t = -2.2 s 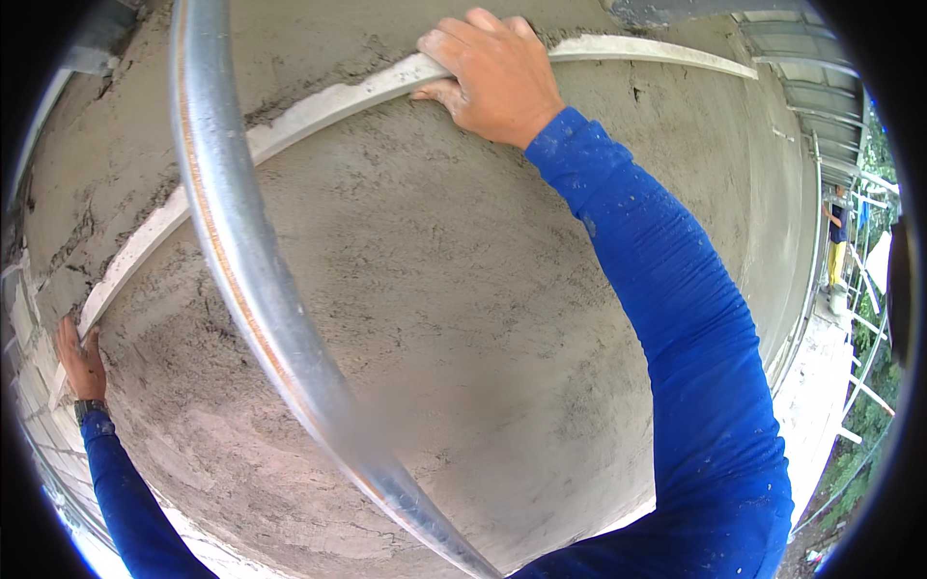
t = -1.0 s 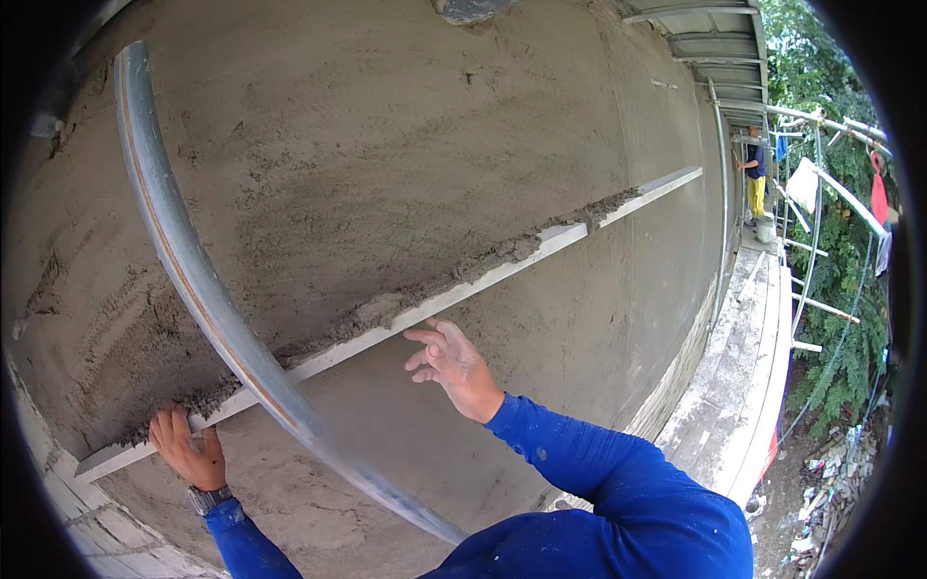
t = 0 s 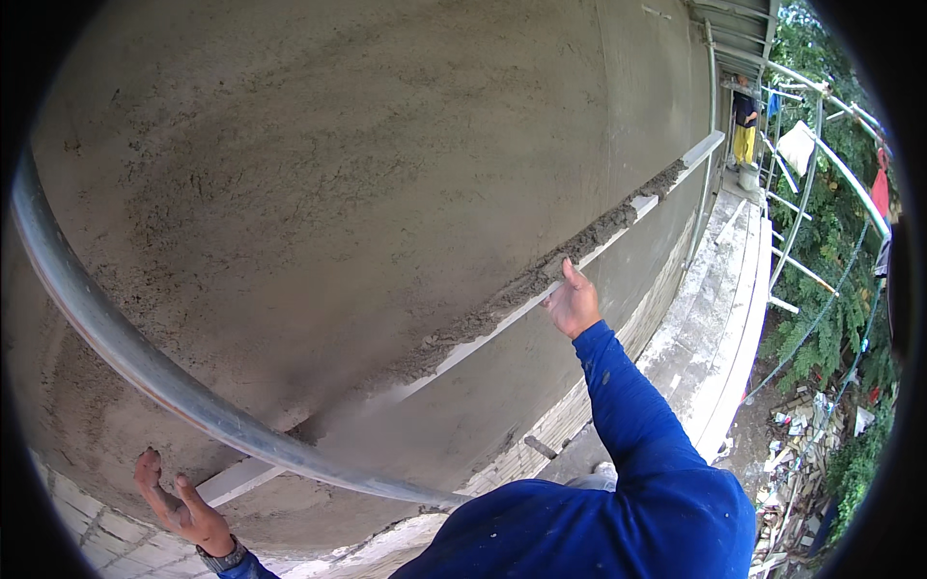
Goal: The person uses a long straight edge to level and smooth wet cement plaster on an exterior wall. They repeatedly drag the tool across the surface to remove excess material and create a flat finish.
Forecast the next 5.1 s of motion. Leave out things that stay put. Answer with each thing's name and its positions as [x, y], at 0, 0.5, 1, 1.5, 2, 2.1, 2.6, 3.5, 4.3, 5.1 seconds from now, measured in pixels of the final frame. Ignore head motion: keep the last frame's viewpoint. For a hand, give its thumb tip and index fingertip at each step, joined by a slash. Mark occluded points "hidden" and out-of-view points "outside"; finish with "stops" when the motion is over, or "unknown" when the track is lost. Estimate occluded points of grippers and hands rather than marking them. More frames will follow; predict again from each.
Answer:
long aluminium straight edge: [500, 318] [596, 283] [645, 286] [663, 297] [694, 311] [701, 305] [715, 316] [649, 370] [653, 370] [591, 325]
left hand: [175, 474]/[152, 453] [207, 374]/[199, 374] [208, 381]/[202, 386] [220, 370]/[209, 379] [216, 366]/[208, 367] [212, 372]/[205, 367] [201, 372]/[195, 369] [208, 381]/[201, 367] [261, 393]/[232, 403] [533, 425]/[537, 436]
right hand: [567, 258]/[552, 255] [603, 266]/[601, 269] [657, 272]/[658, 274] [656, 307]/[662, 307] [699, 297]/[704, 292] [707, 293]/[713, 286] [691, 341]/[702, 328] [614, 403]/[615, 399] [622, 410]/[620, 401] [605, 314]/[606, 307]

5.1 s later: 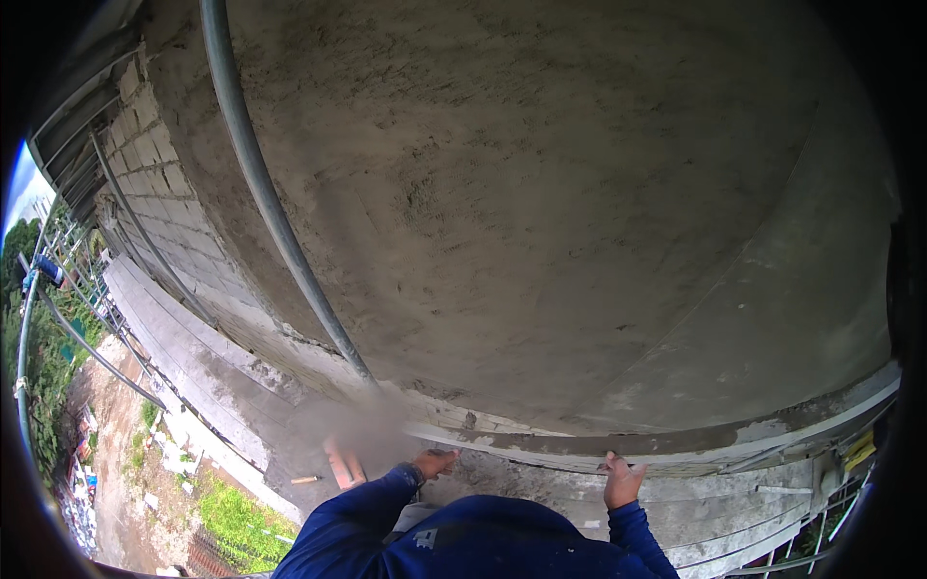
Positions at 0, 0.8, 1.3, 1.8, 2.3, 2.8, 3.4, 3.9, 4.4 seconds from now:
long aluminium straight edge: [594, 446] [573, 430] [540, 394] [526, 323] [524, 329] [506, 335] [520, 389] [492, 370] [473, 360]
left hand: [456, 452]/[452, 461] [511, 408]/[508, 409] [481, 359]/[453, 351] [397, 267]/[393, 267] [426, 301]/[413, 279] [428, 295]/[405, 282] [438, 343]/[431, 347] [411, 326]/[408, 337] [394, 328]/[400, 330]
right hand: [611, 457]/[621, 452] [694, 465]/[691, 450] [659, 437]/[648, 434] [596, 351]/[583, 354] [599, 353]/[587, 355] [631, 385]/[622, 384] [638, 410]/[642, 408] [625, 408]/[626, 404] [609, 388]/[600, 382]

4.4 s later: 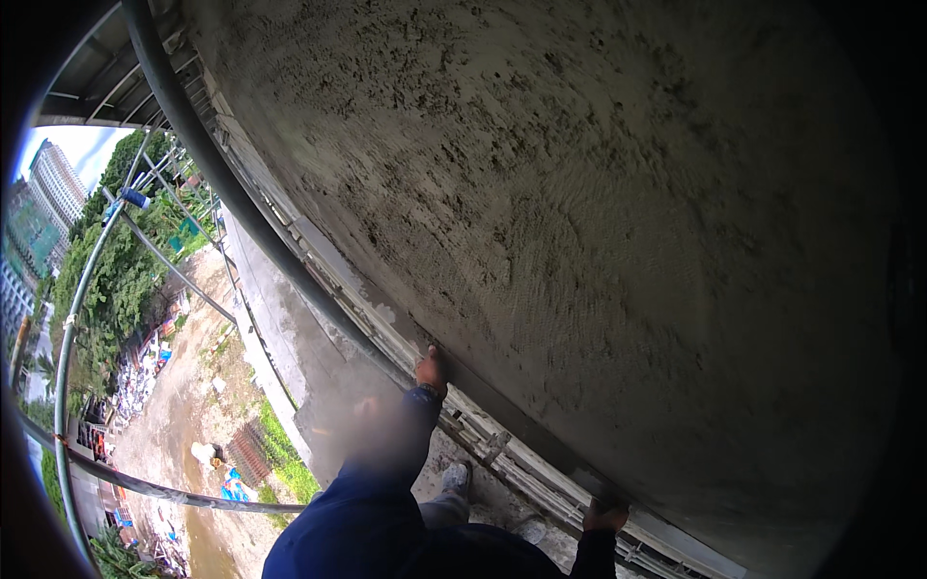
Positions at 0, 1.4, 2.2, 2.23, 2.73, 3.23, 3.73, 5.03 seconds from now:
long aluminium straight edge: [492, 408] [471, 387] [552, 437] [551, 436] [479, 399] [514, 427] [495, 393] [468, 386]
left hand: [421, 343]/[433, 344] [389, 301]/[398, 308] [476, 363]/[460, 348] [470, 359]/[456, 344] [386, 299]/[391, 308] [369, 277]/[377, 284] [390, 280]/[387, 293] [380, 284]/[372, 294]
right hand: [628, 499]/[623, 489] [639, 506]/[637, 502] [680, 534]/[686, 530] [677, 535]/[683, 531] [634, 517]/[640, 513] [628, 497]/[625, 500] [670, 524]/[666, 516] [626, 512]/[628, 509]

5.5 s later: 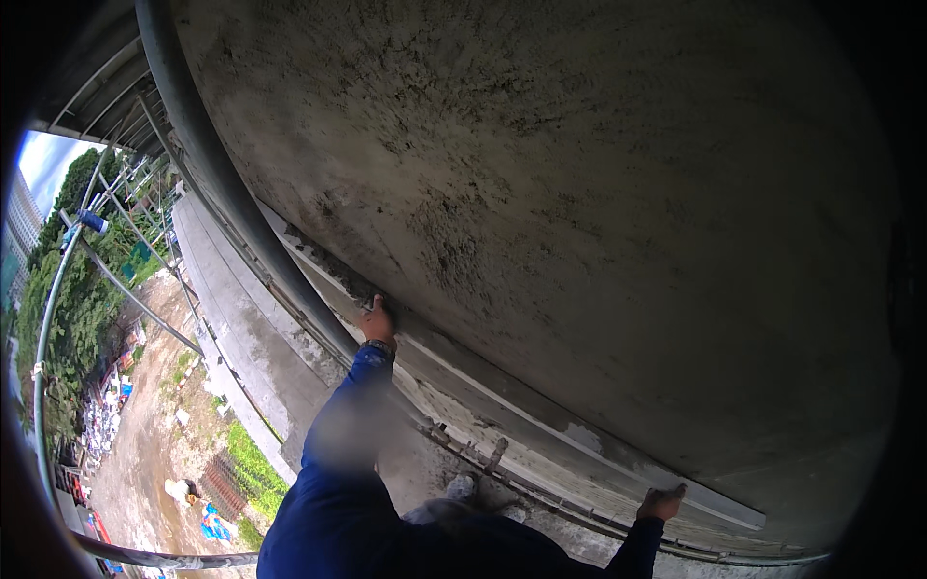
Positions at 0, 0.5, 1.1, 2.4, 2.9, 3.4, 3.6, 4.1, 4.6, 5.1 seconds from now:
long aluminium straight edge: [492, 388] [499, 404] [476, 385] [520, 406] [467, 367] [440, 366] [445, 367] [511, 397] [419, 349] [441, 355]
left hand: [373, 296]/[376, 307] [389, 312]/[392, 319] [377, 310]/[365, 310] [417, 322]/[411, 328] [359, 279]/[352, 293] [342, 273]/[332, 292] [348, 275]/[340, 282] [455, 331]/[440, 325] [320, 245]/[314, 244] [335, 252]/[334, 246]
right hand: [681, 484]/[673, 479] [662, 481]/[657, 476] [618, 472]/[643, 462] [698, 495]/[693, 482] [628, 459]/[622, 453] [589, 452]/[583, 448] [594, 455]/[590, 448] [636, 479]/[634, 470] [573, 450]/[566, 442] [583, 453]/[577, 444]

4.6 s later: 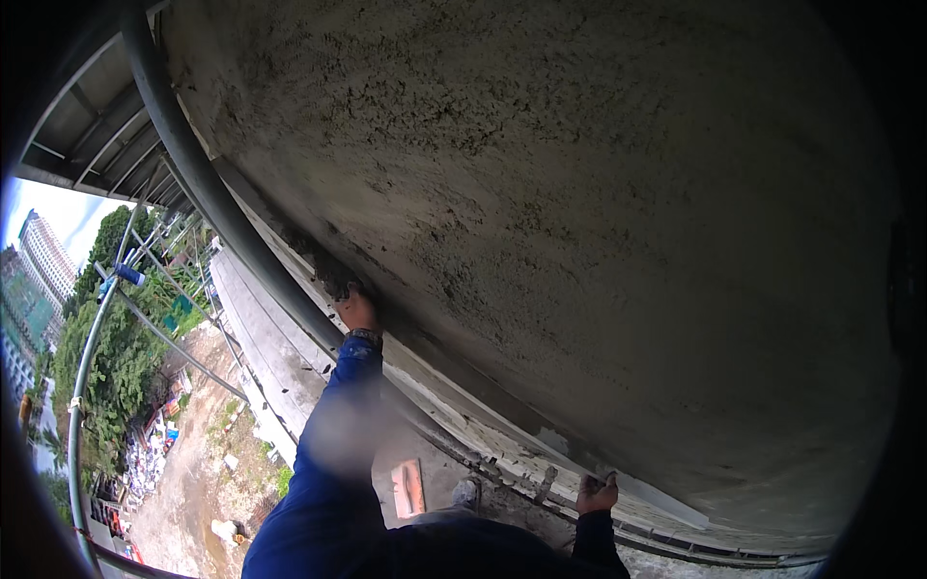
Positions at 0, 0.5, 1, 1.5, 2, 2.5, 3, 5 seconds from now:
long aluminium straight edge: [456, 379] [478, 385] [591, 434] [619, 475] [593, 545] [575, 555] [530, 534] hidden
left hand: [355, 284]/[350, 284] [369, 290]/[368, 284] [526, 357]/[513, 347] [608, 512]/[625, 496] [475, 516]/[479, 519] [476, 512]/[488, 513] [462, 521]/[471, 523] [379, 507]/[380, 507]
right hand: [620, 474]/[613, 467] [632, 477]/[625, 468] [704, 504]/[701, 496] [759, 539]/[759, 532] [792, 558]/[786, 551] unknown

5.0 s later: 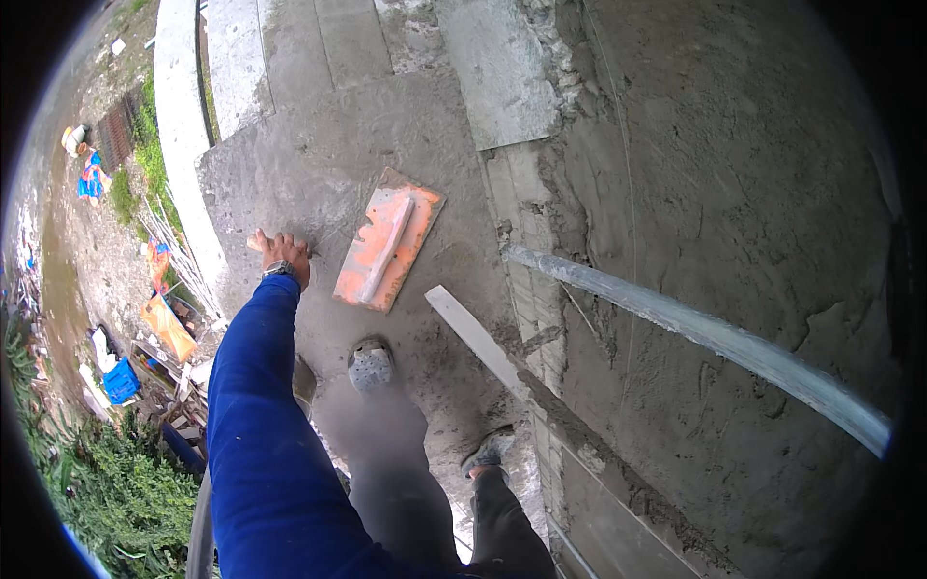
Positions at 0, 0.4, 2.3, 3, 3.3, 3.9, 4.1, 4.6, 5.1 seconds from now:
long aluminium straight edge: hidden [605, 454] [610, 496] [686, 569] [678, 570] [670, 574] [674, 576] [705, 540] [809, 485]
pointed trowel with wooden handle: [301, 237] [274, 288] [465, 352] [407, 359] stops
left hand: [300, 260]/[298, 251] [249, 325]/[246, 318] [428, 378]/[423, 369] [518, 404]/[497, 402] [566, 425]/[567, 425] [662, 510]/[657, 505] [681, 513]/[674, 506] [778, 492]/[775, 467] unknown

